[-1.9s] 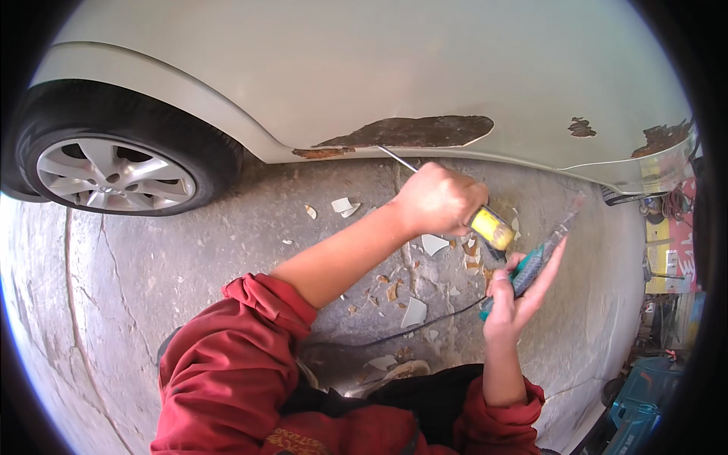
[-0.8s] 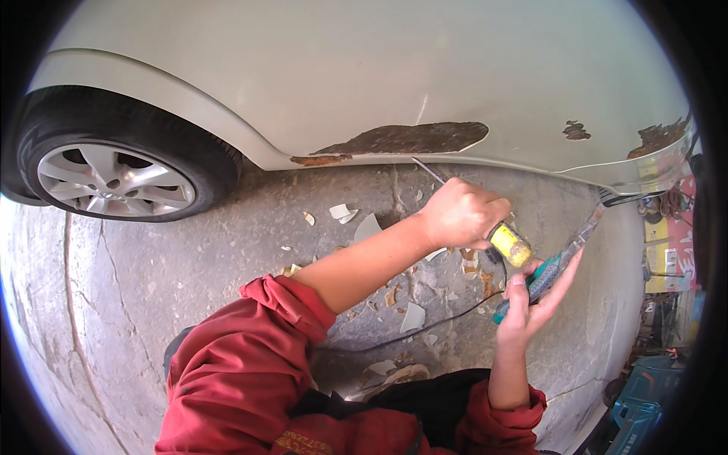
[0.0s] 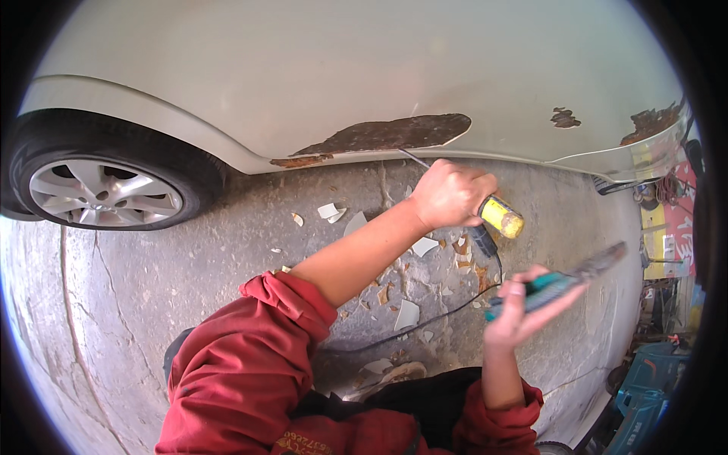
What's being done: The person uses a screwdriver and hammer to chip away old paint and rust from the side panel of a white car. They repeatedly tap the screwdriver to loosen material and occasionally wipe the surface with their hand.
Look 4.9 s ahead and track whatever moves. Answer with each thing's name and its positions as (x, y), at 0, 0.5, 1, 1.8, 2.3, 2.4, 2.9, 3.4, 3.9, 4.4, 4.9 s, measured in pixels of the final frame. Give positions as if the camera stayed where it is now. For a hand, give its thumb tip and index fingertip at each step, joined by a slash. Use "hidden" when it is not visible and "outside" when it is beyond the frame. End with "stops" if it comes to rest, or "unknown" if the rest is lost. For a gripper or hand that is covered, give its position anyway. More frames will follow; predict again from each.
yellow and black screwdriver: (487, 207) (493, 209) (488, 211) (486, 209) (509, 207) (510, 203) (512, 193) (512, 192) (513, 209) (502, 204) (501, 232)
green-handled metal snips: (555, 287) (539, 270) (512, 259) (526, 287) (555, 274) (537, 271) (545, 263) (563, 271) (561, 260) (555, 271) (546, 268)
left hand: (490, 202)/(483, 195) (499, 210)/(493, 198) (501, 205)/(484, 197) (497, 204)/(479, 196) (530, 203)/(503, 196) (529, 198)/(501, 193) (533, 191)/(503, 185) (531, 188)/(503, 184) (530, 203)/(502, 198) (516, 195)/(491, 194) (516, 223)/(498, 215)
right hand: (517, 286)/(579, 266) (498, 287)/(557, 249) (486, 281)/(539, 244) (489, 287)/(543, 252) (514, 283)/(577, 257) (504, 282)/(559, 249) (515, 280)/(570, 247) (529, 273)/(585, 245) (527, 274)/(582, 243) (521, 272)/(573, 243) (525, 271)/(553, 241)

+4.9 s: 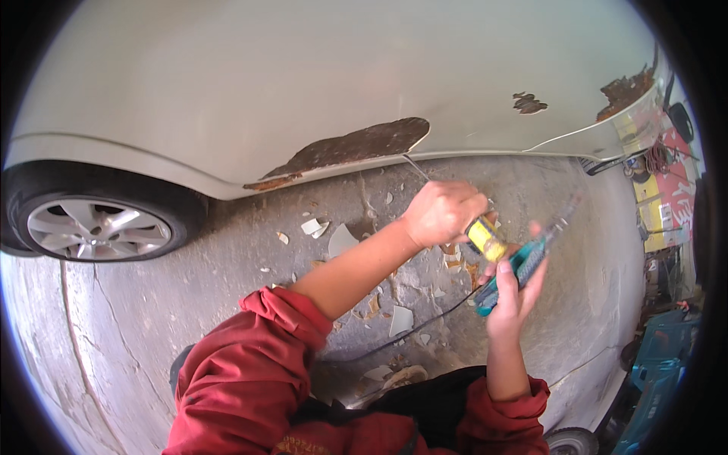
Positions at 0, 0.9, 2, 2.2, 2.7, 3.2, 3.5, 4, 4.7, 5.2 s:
yellow and black screwdriver: (475, 229) (404, 245) (341, 225) (344, 225) (340, 222) (336, 217) (342, 211) (355, 213) (363, 213) (356, 220)
green-handled metal snips: (527, 259) (438, 265) (343, 304) (350, 288) (317, 306) (335, 267) (334, 257) (321, 302) (329, 293) (351, 287)
left hand: (490, 218)/(470, 212) (419, 203)/(416, 232) (372, 192)/(358, 199) (375, 192)/(361, 200) (377, 188)/(361, 199) (374, 184)/(358, 198) (383, 177)/(366, 192) (391, 179)/(373, 199) (400, 176)/(382, 197) (379, 186)/(369, 204)
right hand: (503, 265)/(531, 231) (421, 266)/(425, 247) (353, 333)/(346, 290) (358, 323)/(349, 289) (338, 334)/(328, 308) (327, 313)/(333, 303) (325, 308)/(324, 283) (339, 321)/(338, 296) (341, 326)/(344, 305) (364, 327)/(359, 290)

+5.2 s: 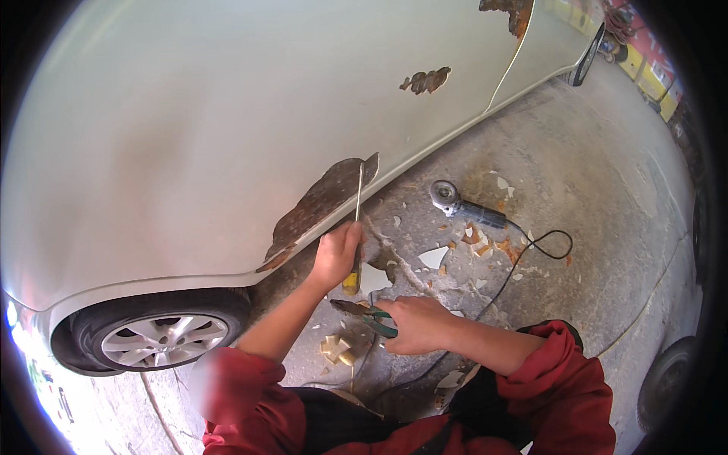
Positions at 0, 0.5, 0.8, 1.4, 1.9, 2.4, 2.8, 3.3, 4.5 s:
green-handled metal snips: (370, 315) (373, 342) (371, 316) (366, 293) (370, 323) (376, 290) stops
left hand: (358, 224)/(360, 241) (363, 220)/(364, 234) (362, 220)/(359, 236) (360, 208)/(356, 224) (365, 206)/(361, 224) (367, 205)/(363, 224) stops
right hand: (391, 345)/(381, 315) (395, 354)/(386, 326) (384, 339)/(381, 306) (375, 323)/(375, 295) (386, 339)/(380, 307) (379, 320)/(381, 293) (381, 321)/(378, 289) (387, 320)/(390, 300) (380, 323)/(383, 305)

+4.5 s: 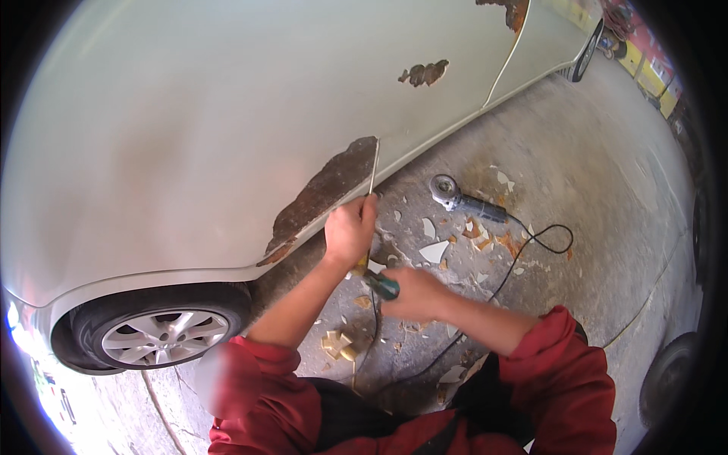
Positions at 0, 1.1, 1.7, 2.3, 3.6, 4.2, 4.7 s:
yellow and black screwdriver: (364, 249) (354, 255) (361, 251) (365, 249) (350, 247) stops
green-handled metal snips: (378, 283) (376, 296) (375, 315) (365, 335) (353, 342) (345, 336) (363, 298)
right hand: (381, 317)/(384, 298) (383, 328)/(384, 311) (390, 344)/(389, 329) (391, 348)/(376, 329) (378, 342)/(364, 325) (369, 347)/(363, 330) (383, 324)/(378, 311)

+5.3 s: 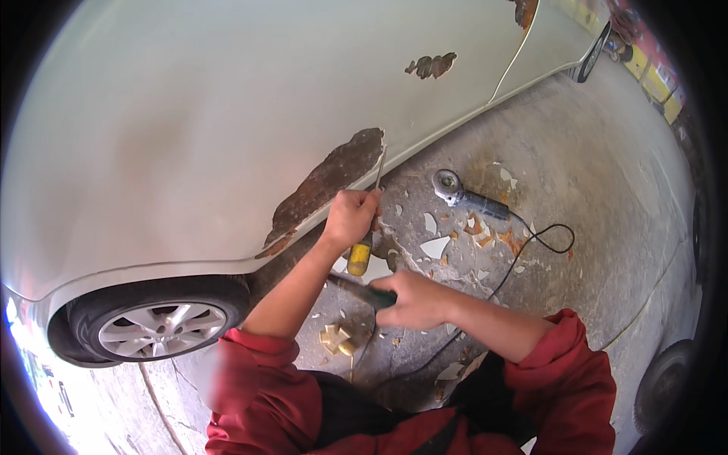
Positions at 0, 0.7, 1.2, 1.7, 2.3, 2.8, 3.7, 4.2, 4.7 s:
yellow and black screwdriver: (364, 239) (363, 238) (373, 229) (361, 243) (358, 243) (359, 236) (343, 271) (341, 296) (334, 312)
green-handled metal snips: (366, 292) (359, 340) (381, 293) (370, 300) (357, 348) (375, 279) (398, 246) (385, 255) (374, 257)
left hand: (378, 192)/(374, 218) (377, 191)/(373, 217) (390, 182)/(386, 207) (372, 195)/(370, 221) (373, 191)/(368, 217) (374, 186)/(370, 212) (370, 240)/(359, 257) (352, 300)/(349, 280) (337, 326)/(335, 307)
right hand: (382, 320)/(375, 300) (384, 346)/(376, 325) (397, 325)/(396, 310) (394, 327)/(383, 311) (383, 346)/(372, 327) (385, 324)/(379, 306) (396, 267)/(403, 271) (376, 258)/(379, 261) (366, 249)/(370, 254)

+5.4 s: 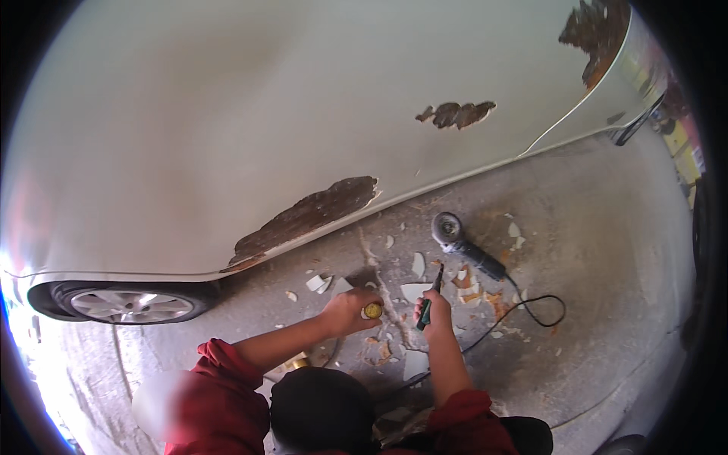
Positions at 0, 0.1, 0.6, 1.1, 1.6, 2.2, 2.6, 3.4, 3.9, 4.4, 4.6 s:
yellow and black screwdriver: (372, 311) (381, 311) (375, 278) (394, 237) (407, 208) (422, 202) (420, 201) (426, 217) (374, 222) (599, 165) (598, 139)
green-handled metal snips: (431, 299) (435, 298) (410, 282) (394, 287) (449, 282) (519, 272) (522, 293) (534, 251) (514, 247) (568, 266) (590, 252)
left hand: (378, 323)/(379, 305) (389, 326)/(386, 308) (389, 288)/(382, 265) (401, 242)/(353, 194) (422, 201)/(367, 182) (437, 183)/(390, 181) (433, 190)/(379, 177) (401, 193)/(403, 197) (333, 223)/(346, 211) (626, 194)/(637, 164) (630, 164)/(643, 138)
right hand: (424, 291)/(423, 295) (429, 292)/(427, 296) (403, 277)/(404, 280) (383, 267)/(381, 271) (412, 257)/(398, 263) (494, 247)/(489, 242) (518, 306)/(511, 295) (533, 264)/(531, 258) (514, 259)/(505, 247) (566, 213)/(554, 214) (588, 225)/(585, 199)

